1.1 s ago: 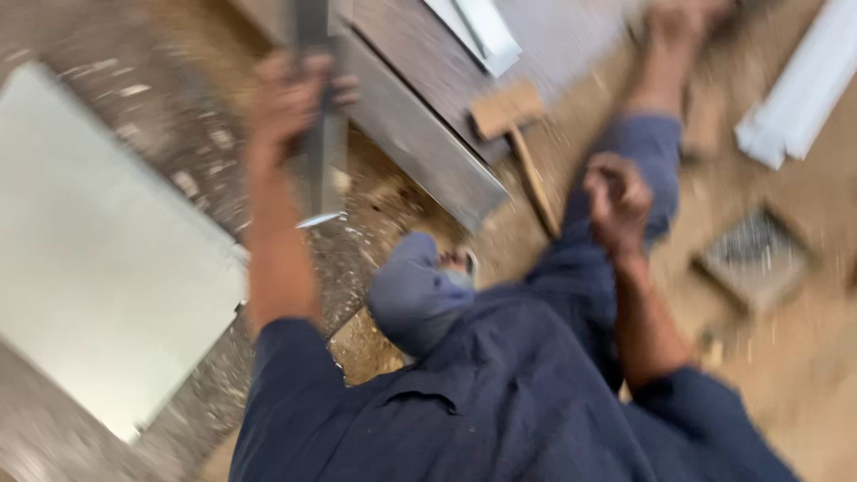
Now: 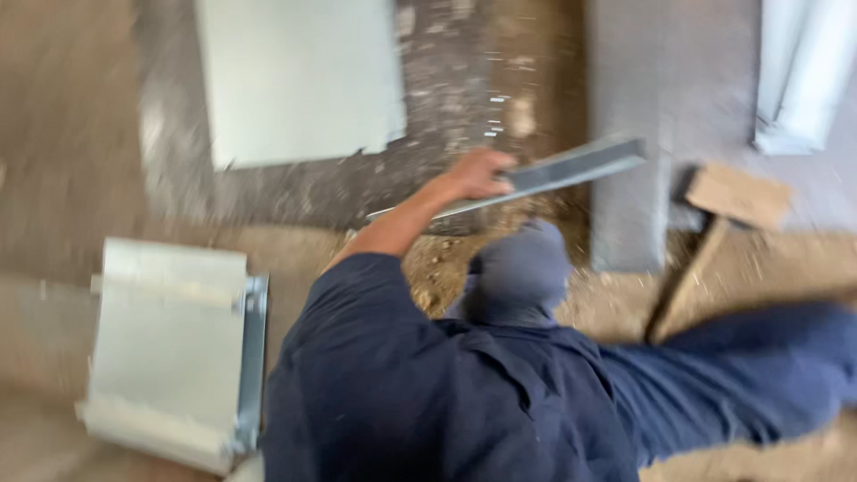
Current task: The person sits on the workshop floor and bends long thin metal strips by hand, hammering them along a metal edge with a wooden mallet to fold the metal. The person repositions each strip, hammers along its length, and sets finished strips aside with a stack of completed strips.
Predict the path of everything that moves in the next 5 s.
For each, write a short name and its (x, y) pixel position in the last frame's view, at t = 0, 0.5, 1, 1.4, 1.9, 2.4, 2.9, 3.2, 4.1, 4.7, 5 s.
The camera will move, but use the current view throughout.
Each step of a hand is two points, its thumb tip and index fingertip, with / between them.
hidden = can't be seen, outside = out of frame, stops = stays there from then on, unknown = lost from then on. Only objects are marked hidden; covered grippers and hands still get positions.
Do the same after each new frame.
hammer with light wooden handle: hidden hidden (640, 245) (643, 236) (646, 230) (659, 235) (667, 232) (672, 231) (659, 220) (654, 231) (644, 229)
left hand: (511, 196)/(516, 173) (524, 198)/(544, 165) (513, 187)/(526, 176) (511, 187)/(526, 171) (512, 185)/(526, 165) (508, 181)/(521, 161) (512, 179)/(523, 159) stops

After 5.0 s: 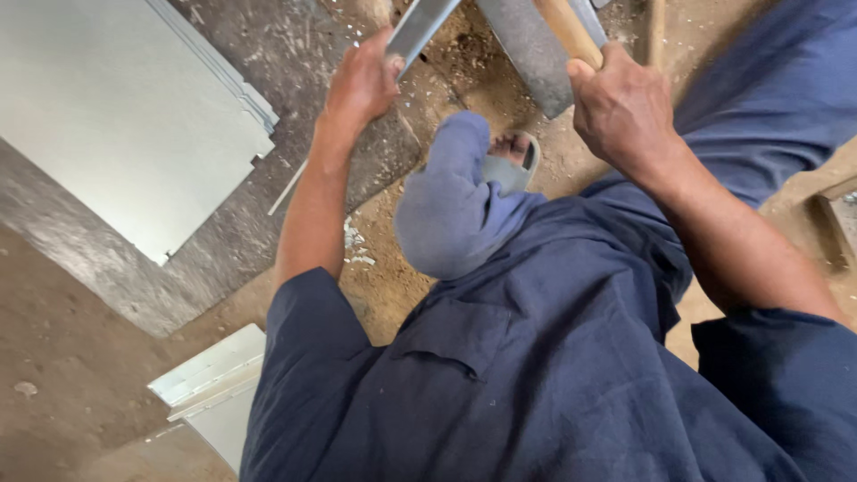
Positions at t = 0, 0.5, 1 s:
hammer with light wooden handle: (565, 23) (539, 30) (839, 78)
left hand: (396, 62)/(393, 35) (396, 61)/(392, 23) (417, 73)/(407, 62)
right hand: (569, 66)/(590, 74) (560, 74)/(576, 83) (744, 152)/(742, 187)

